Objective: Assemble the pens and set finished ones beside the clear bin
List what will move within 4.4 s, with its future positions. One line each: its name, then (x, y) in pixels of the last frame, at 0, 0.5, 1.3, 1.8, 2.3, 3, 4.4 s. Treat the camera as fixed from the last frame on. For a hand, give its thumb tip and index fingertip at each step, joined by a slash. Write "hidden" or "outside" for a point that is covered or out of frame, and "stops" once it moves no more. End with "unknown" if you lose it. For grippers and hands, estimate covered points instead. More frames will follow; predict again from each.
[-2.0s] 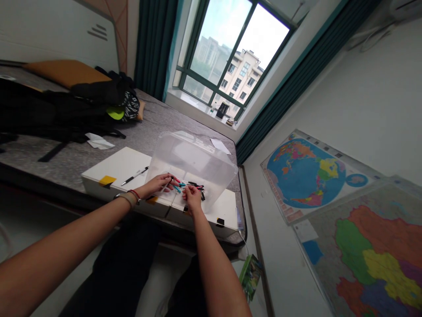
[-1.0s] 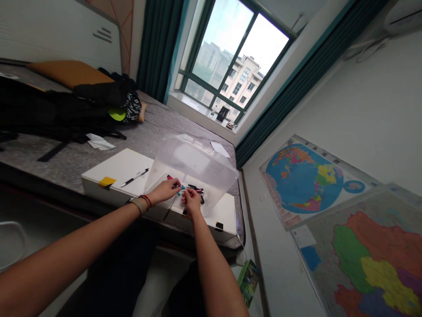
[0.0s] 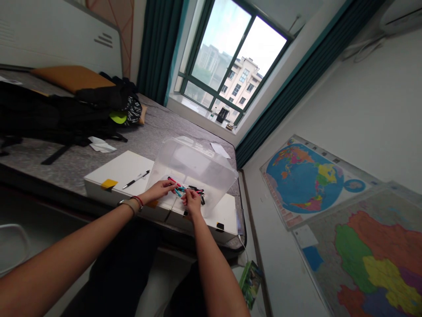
left hand: (178, 186)/(177, 190) (178, 188)/(177, 190) (179, 195)/(178, 195) (180, 194)/(178, 194) (178, 192)/(179, 191) (174, 180)/(171, 181) (182, 195)/(182, 193)
right hand: (187, 189)/(185, 191) (187, 192)/(187, 191) (180, 193)/(180, 192) (179, 193)/(179, 193) (180, 193)/(180, 194) (184, 191)/(185, 193) (187, 191)/(184, 191)

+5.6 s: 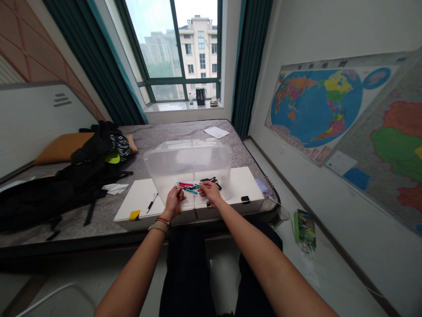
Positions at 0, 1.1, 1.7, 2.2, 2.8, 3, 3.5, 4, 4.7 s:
left hand: (182, 186)/(182, 190) (193, 188)/(192, 191) (185, 187)/(185, 187) stops
right hand: (199, 184)/(201, 186) (201, 184)/(199, 184) (206, 175)/(203, 175) (209, 192)/(207, 192) (206, 193)/(205, 194) (205, 193)/(203, 193) (202, 191)/(200, 191) (198, 172)/(200, 172) (198, 173)/(201, 173)

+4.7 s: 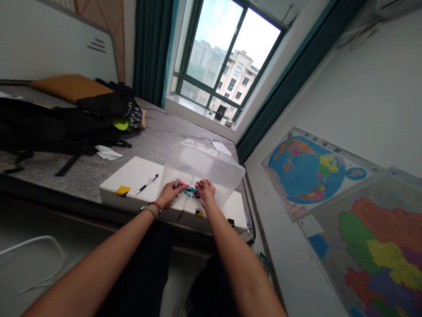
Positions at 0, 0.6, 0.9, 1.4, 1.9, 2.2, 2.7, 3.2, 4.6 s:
clear pen barrel with black grip: (177, 185) (177, 185) (177, 185) (178, 186) (179, 187) (180, 185) (182, 189) (186, 193) (190, 190)
thin pen refill: hidden (192, 188) (190, 188) (191, 187) (191, 188) (200, 190) (198, 196) (201, 200) (201, 201)
left hand: (187, 187)/(185, 187) (187, 187)/(186, 188) (187, 188)/(186, 188) (187, 187)/(186, 188) (189, 189)/(186, 189) (188, 186)/(187, 189) (184, 180)/(181, 195) (189, 190)/(184, 198) (193, 181)/(189, 194)
right hand: (203, 179)/(205, 181) (197, 182)/(199, 183) (197, 183)/(198, 183) (197, 181)/(198, 182) (187, 186)/(187, 189) (199, 186)/(198, 187) (196, 195)/(197, 189) (201, 191)/(200, 190) (201, 190)/(200, 191)

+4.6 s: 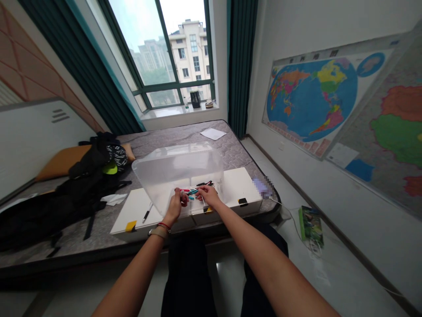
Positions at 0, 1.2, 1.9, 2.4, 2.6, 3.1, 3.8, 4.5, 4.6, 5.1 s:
clear pen barrel with black grip: (180, 196) (172, 199) (173, 199) (171, 201) (172, 199) (172, 197) (174, 200) stops
thin pen refill: (202, 198) (205, 197) (205, 193) (205, 195) (206, 196) (202, 196) (179, 183) (167, 195) (167, 196) (178, 194)
left hand: (178, 188)/(183, 200) (171, 193)/(176, 202) (172, 193)/(177, 203) (168, 193)/(174, 198) (169, 194)/(175, 197) (172, 194)/(176, 195) (181, 201)/(182, 197) (179, 203)/(180, 198) (178, 202)/(180, 198) (180, 201)/(183, 196)
right hand: (197, 189)/(197, 190) (201, 189)/(202, 190) (203, 185)/(201, 189) (202, 188)/(202, 191) (201, 188)/(202, 190) (199, 188)/(199, 189) (180, 168)/(184, 170) (166, 189)/(167, 188) (166, 190)/(167, 190) (179, 186)/(181, 187)

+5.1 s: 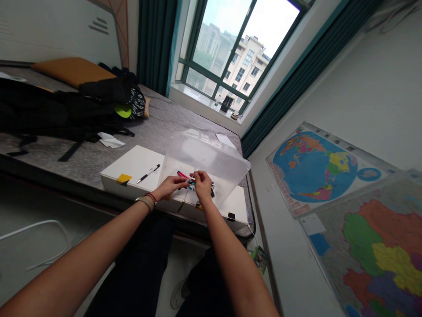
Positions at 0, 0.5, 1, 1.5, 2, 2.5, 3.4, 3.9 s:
left hand: (188, 185)/(190, 182) (189, 186)/(190, 183) (185, 181)/(185, 177) stops
right hand: (196, 173)/(195, 173) (194, 173)/(194, 174) (211, 167)/(209, 168) (189, 189)/(190, 188) (187, 187)/(186, 185) (195, 165)/(197, 165) (204, 184)/(201, 183) (198, 187)/(195, 185)

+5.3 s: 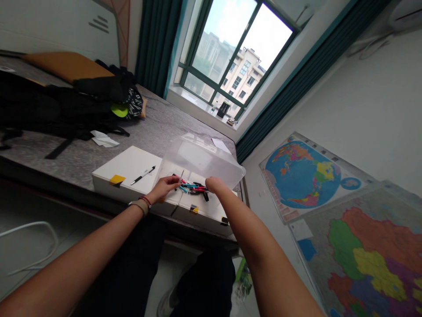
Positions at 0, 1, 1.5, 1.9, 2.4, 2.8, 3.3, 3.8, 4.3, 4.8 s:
right hand: (210, 189)/(207, 186) (205, 193)/(204, 189) (197, 181)/(194, 180) (195, 189)/(191, 189) (199, 194)/(194, 191) (198, 197)/(194, 195) (198, 198)/(195, 195) (198, 199)/(196, 193) (199, 197)/(197, 190) (201, 196)/(200, 189)

